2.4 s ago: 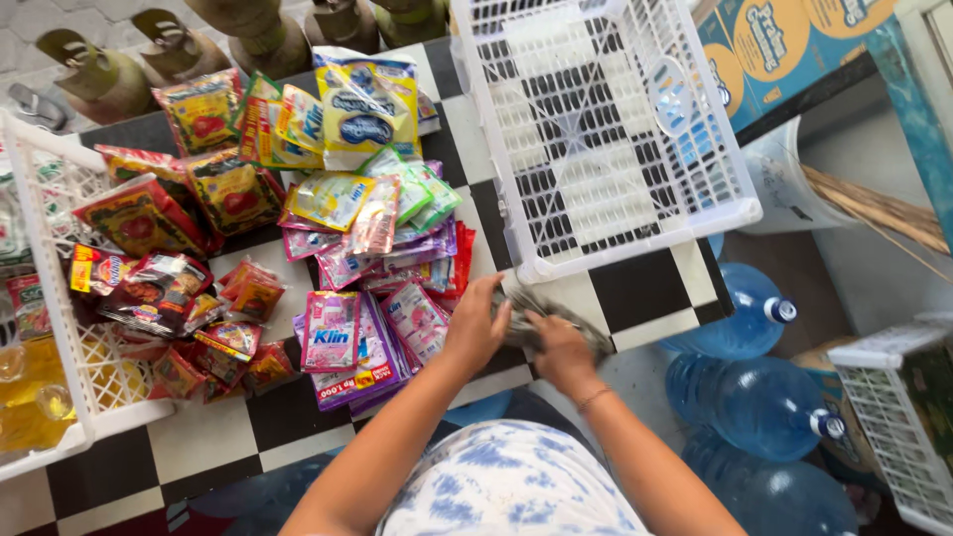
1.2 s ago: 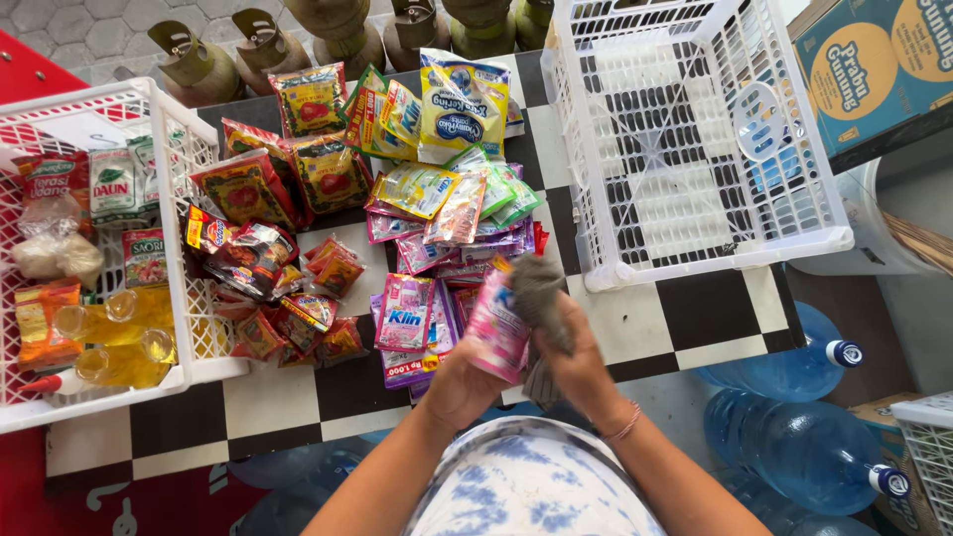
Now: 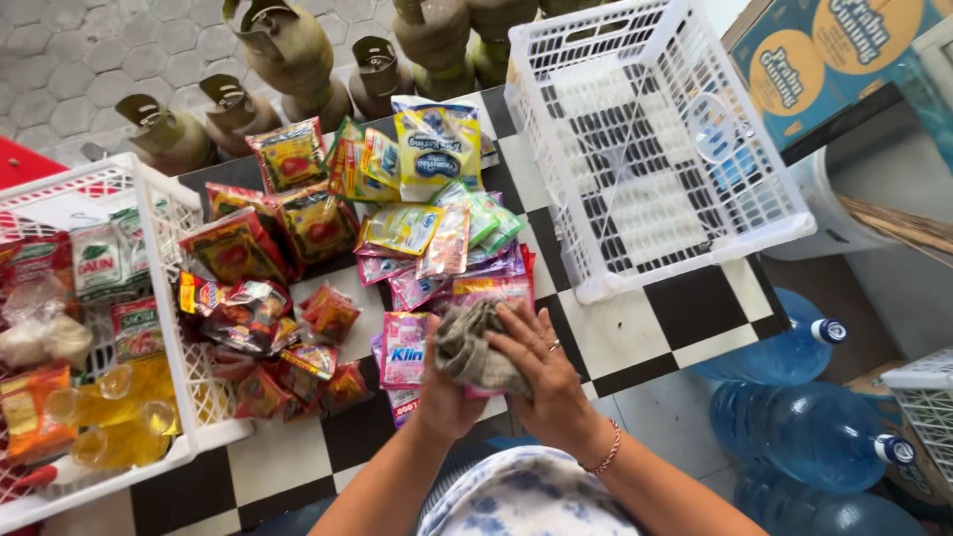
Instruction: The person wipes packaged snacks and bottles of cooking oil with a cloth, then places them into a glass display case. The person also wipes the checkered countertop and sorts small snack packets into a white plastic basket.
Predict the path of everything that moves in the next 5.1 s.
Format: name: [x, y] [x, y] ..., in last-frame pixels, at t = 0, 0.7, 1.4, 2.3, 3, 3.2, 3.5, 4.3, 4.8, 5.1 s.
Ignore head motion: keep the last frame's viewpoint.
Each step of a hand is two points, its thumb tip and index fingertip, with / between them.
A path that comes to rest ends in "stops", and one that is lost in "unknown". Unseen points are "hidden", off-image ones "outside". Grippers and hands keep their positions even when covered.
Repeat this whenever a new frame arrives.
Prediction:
grey checked cloth: [474, 348] [546, 292] [559, 289] [625, 208] [594, 182] [618, 206] [599, 286] [538, 368] [504, 330] [527, 311]
pink Klin detergent sachet: [485, 305] [516, 303] [583, 240] [589, 154] [536, 154] stops
pink Klin detergent sachet: [405, 350] [405, 350] [405, 350] [405, 350] [405, 350] [405, 350] [405, 350] [405, 336] [398, 338] [350, 345]
left hand: [432, 317]/[490, 306] [510, 296]/[492, 269] [566, 280]/[570, 250] [530, 306]/[527, 284] [512, 350]/[511, 333] [526, 373]/[527, 332] [523, 364]/[522, 326] [443, 367]/[420, 332] [394, 356]/[355, 337] [347, 360]/[323, 352]
right hand: [515, 374]/[490, 332] [579, 312]/[561, 272] [615, 307]/[602, 271] [598, 165]/[598, 159] [579, 167]/[577, 152] [619, 187]/[611, 171] [603, 268]/[589, 253] [552, 382]/[539, 350] [523, 354]/[506, 318] [531, 332]/[526, 299]

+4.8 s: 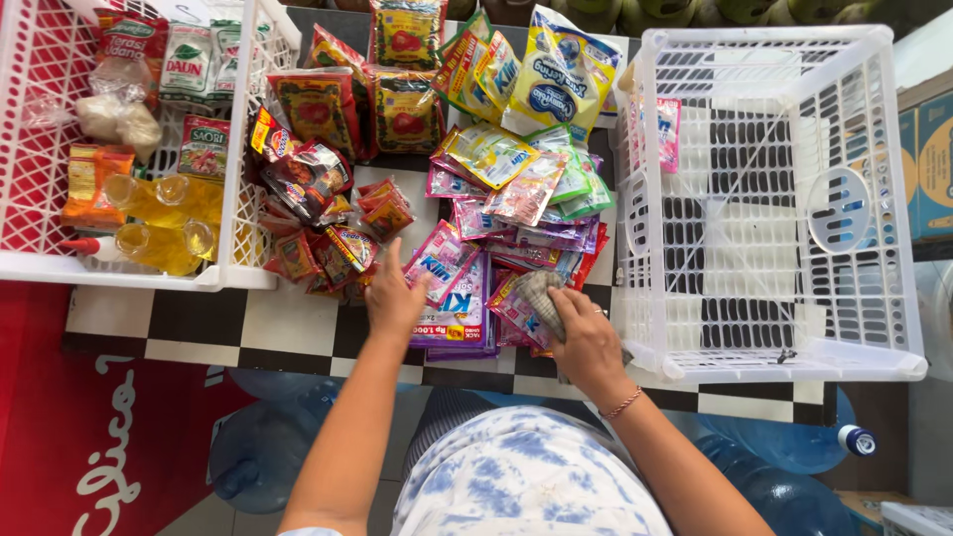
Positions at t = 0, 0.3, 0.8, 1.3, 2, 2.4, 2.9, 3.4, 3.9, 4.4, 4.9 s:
grey checked cloth: [542, 298] [574, 290] [578, 288] [557, 233] [624, 234] [562, 270] [518, 284] [552, 323] stops
pink Klin detergent sachet: [439, 262] [391, 249] stops
peach Klin detergent sachet: [527, 188] [527, 188] [537, 176] [540, 288] [579, 281] [523, 290] [459, 245] [573, 240] [658, 130] [680, 123] [689, 143]
green Klin detergent sachet: [566, 167] [566, 167] [566, 167] [566, 167] [566, 167] [566, 167] [566, 167] [566, 167] [566, 167] [566, 167] [548, 178]
left hand: [427, 277]/[397, 242] [381, 261]/[361, 243] [538, 216]/[549, 173] [516, 275]/[538, 254] [555, 298]/[559, 265] [499, 258]/[515, 249] [417, 237]/[459, 215] [520, 234]/[543, 215] [526, 261]/[538, 242] [509, 264]/[521, 247] [489, 267]/[500, 250]
right hand: [555, 332]/[555, 290] [574, 315]/[584, 281] [589, 298]/[607, 265] [548, 247]/[558, 204] [609, 251]/[609, 227] [567, 286]/[576, 252] [544, 325]/[530, 278] [610, 238]/[606, 224] [665, 143]/[689, 120] [647, 155]/[673, 112] [563, 191]/[567, 159]

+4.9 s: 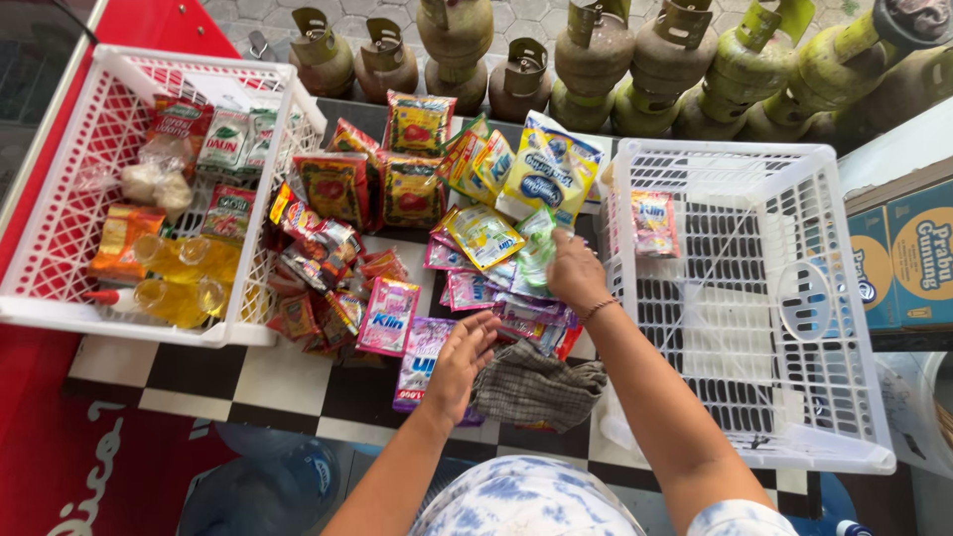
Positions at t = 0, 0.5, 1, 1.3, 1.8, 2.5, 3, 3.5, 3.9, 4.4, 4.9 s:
grey checked cloth: [536, 387] [519, 392] [553, 332] [507, 313] [497, 331] [483, 364] [513, 344] [483, 339] [523, 363] [528, 377] [528, 377]
green Klin detergent sachet: [536, 253] [480, 328] [467, 336] [487, 379] [493, 400] [479, 334] [480, 356] [475, 393] [464, 337] [671, 266] [681, 224]
left hand: [477, 331]/[489, 316] [465, 324]/[462, 295] [409, 317]/[469, 306] [421, 353]/[486, 324] [429, 354]/[504, 338] [411, 337]/[498, 327] [420, 338]/[495, 324] [416, 340]/[483, 327] [444, 324]/[457, 314] [459, 323]/[485, 307] [449, 320]/[471, 306]
right hand: [551, 265]/[555, 236] [513, 404]/[510, 372] [550, 374]/[551, 344] [510, 357]/[497, 321] [511, 370]/[495, 340] [505, 402]/[488, 370] [523, 394]/[503, 363] [505, 384]/[488, 355] [528, 359]/[519, 337] [689, 274]/[691, 260] [675, 234]/[691, 217]

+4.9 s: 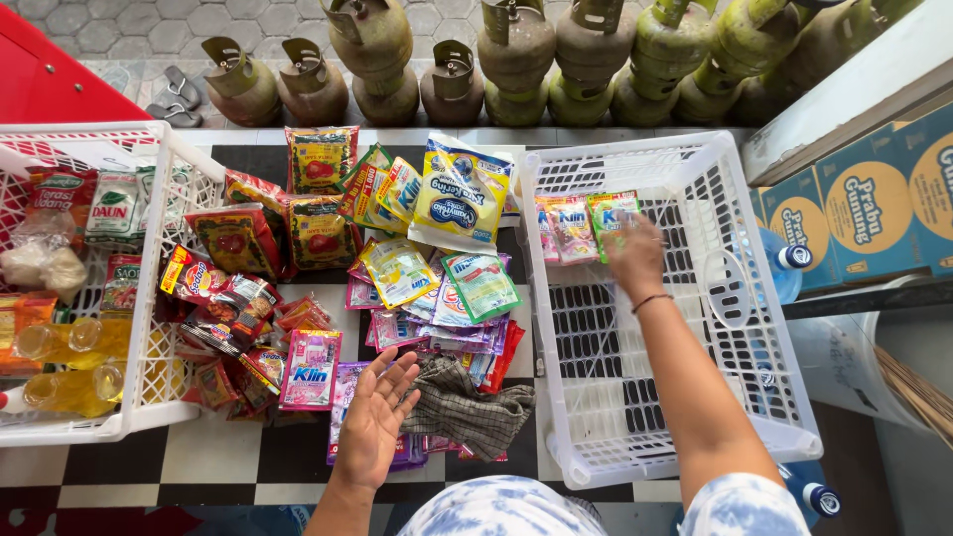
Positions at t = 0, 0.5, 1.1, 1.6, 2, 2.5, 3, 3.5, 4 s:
grey checked cloth: [466, 406] [466, 406] [466, 406] [471, 412] [469, 374] [404, 397] [414, 375] [390, 413] [400, 426]
peach Klin detergent sachet: [570, 229] [568, 233] [544, 277] stops
green and white Mama soap sachet: [482, 286] [482, 286] [476, 275] [402, 401] [363, 412] [399, 472] [411, 444] [384, 385] [371, 384]
left hand: [366, 374]/[395, 351] [395, 369]/[415, 347] [368, 395]/[391, 371] [374, 368]/[402, 346] [295, 381]/[356, 347] [323, 408]/[415, 367] [332, 413]/[422, 378] [349, 386]/[392, 353] [318, 376]/[357, 337]
right hand: [608, 235]/[623, 215] [575, 235]/[583, 211] [480, 292]/[478, 277] [461, 402]/[456, 378] [479, 412]/[475, 371] [411, 437]/[400, 394] [413, 421]/[405, 381] [413, 445]/[395, 409] [417, 465]/[397, 433]

